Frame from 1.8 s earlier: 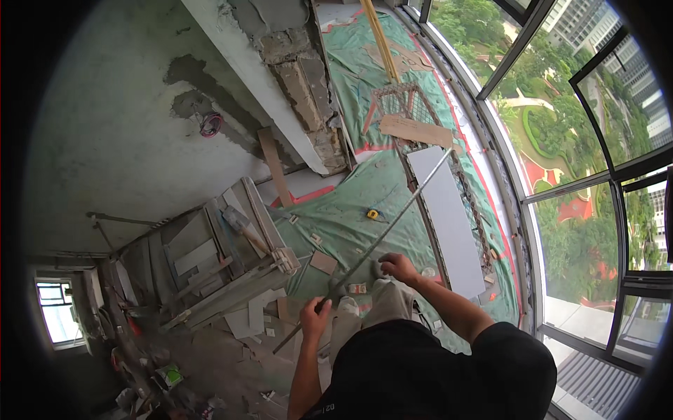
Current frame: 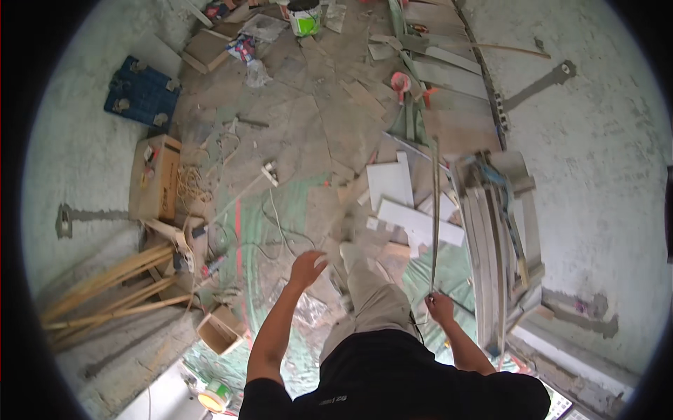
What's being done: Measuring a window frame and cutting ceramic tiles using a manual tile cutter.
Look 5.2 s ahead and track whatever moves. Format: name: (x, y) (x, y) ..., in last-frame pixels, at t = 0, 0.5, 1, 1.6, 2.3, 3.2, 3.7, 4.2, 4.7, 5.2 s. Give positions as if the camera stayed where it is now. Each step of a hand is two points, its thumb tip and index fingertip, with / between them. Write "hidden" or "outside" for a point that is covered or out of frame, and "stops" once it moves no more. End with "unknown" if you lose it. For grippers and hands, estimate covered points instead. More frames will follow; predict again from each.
long thin metal trim strip: (435, 241) (473, 112) (457, 62) outside outside outside outside outside outside outside
left hand: (325, 262)/(321, 254) (234, 224)/(238, 229) (274, 91)/(274, 97) (313, 1)/(312, 2) outside outside outside outside outside outside
right hand: (424, 296)/(428, 296) (391, 99)/(390, 104) (405, 42)/(404, 49) outside outside outside outside outside outside outside

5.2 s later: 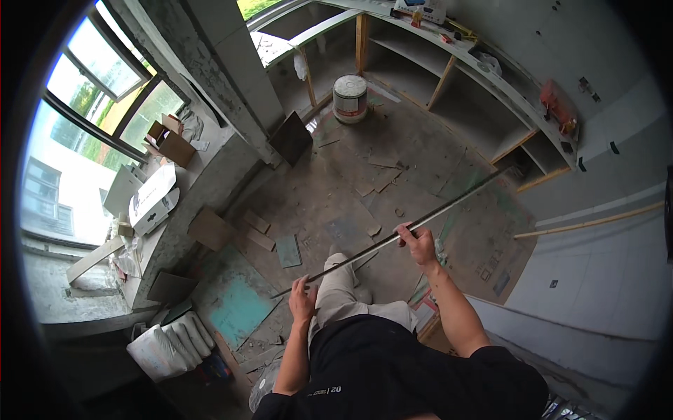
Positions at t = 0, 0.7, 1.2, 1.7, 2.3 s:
long thin metal trim strip: (397, 235) (388, 99) (396, 21) outside outside
left hand: (317, 286)/(311, 279) (321, 105)/(329, 109) (333, 50)/(341, 57) (330, 3)/(327, 1) outside
right hand: (400, 228)/(397, 234) (426, 87)/(422, 92) (374, 20)/(374, 23) outside outside

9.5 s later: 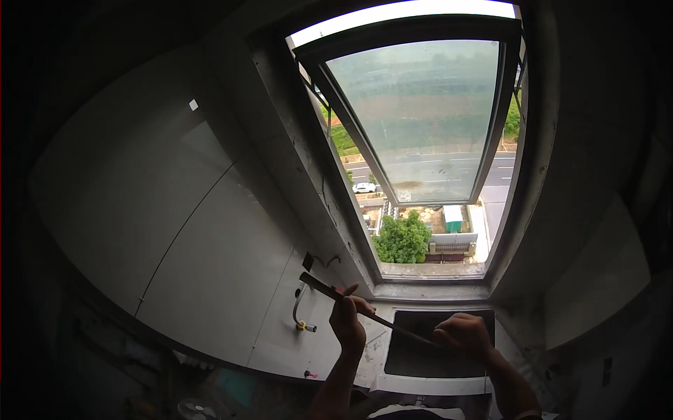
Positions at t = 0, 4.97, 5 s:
long thin metal trim strip: (410, 335) outside outside
left hand: (344, 299)/(358, 288) outside outside
right hand: (441, 325)/(442, 323) (440, 359)/(442, 361) (437, 367)/(439, 370)

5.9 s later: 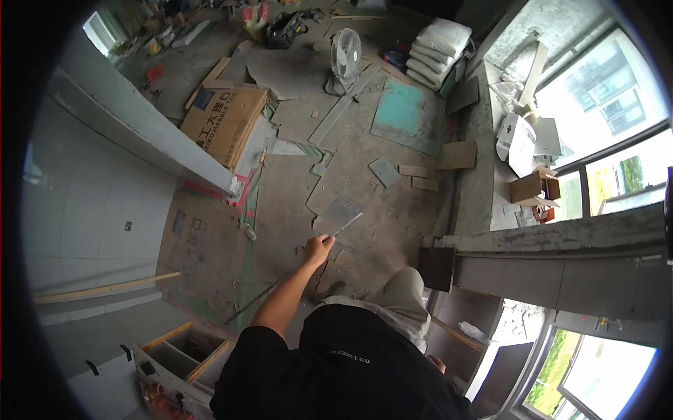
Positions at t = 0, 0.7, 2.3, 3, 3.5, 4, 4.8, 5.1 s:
long thin metal trim strip: (289, 273) (232, 157) (207, 51) (168, 45) (145, 55) (124, 64) (107, 71) (103, 68)
left hand: (335, 239)/(328, 245) (234, 158)/(236, 164) (209, 47)/(213, 47) (168, 43)/(170, 43) (143, 55)/(146, 55) (122, 64)/(124, 64) (107, 70)/(108, 70) (103, 67)/(104, 67)
right hand: (431, 358)/(429, 358) (383, 113)/(384, 118) (258, 10)/(260, 9) (175, 13)/(177, 13) (177, 26)/(178, 25) (146, 38)/(147, 39) (133, 45)/(132, 45) (127, 47)/(127, 47)

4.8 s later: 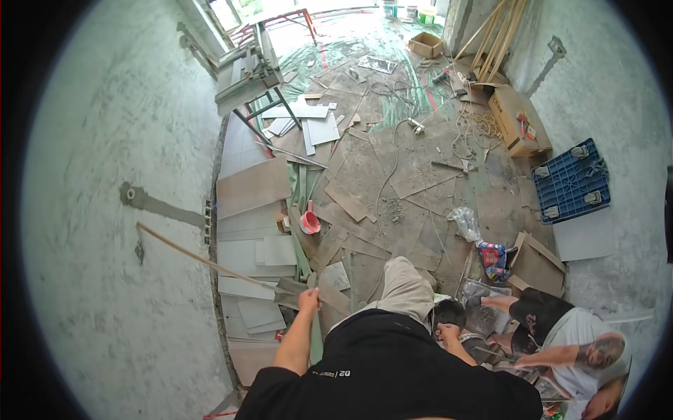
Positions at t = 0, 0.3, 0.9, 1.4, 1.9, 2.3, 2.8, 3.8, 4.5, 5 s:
long thin metal trim strip: (313, 294) (327, 198) (329, 116) (280, 64) (242, 27) (240, 59) (241, 41) hidden hidden hidden
left hand: (317, 286)/(320, 292) (329, 198)/(332, 207) (331, 114)/(335, 120) (311, 47)/(311, 53) (250, 15)/(249, 21) (241, 52)/(241, 58) (238, 39)/(236, 43) (275, 9)/(275, 12) (283, 7)/(283, 10) (270, 8)/(269, 11)
right hand: (437, 324)/(437, 328) (448, 222)/(449, 227) (426, 87)/(429, 90) (383, 47)/(384, 48) (330, 10)/(331, 12) (322, 7)/(324, 9) (313, 7)/(314, 10) (319, 14)/(321, 14) stops

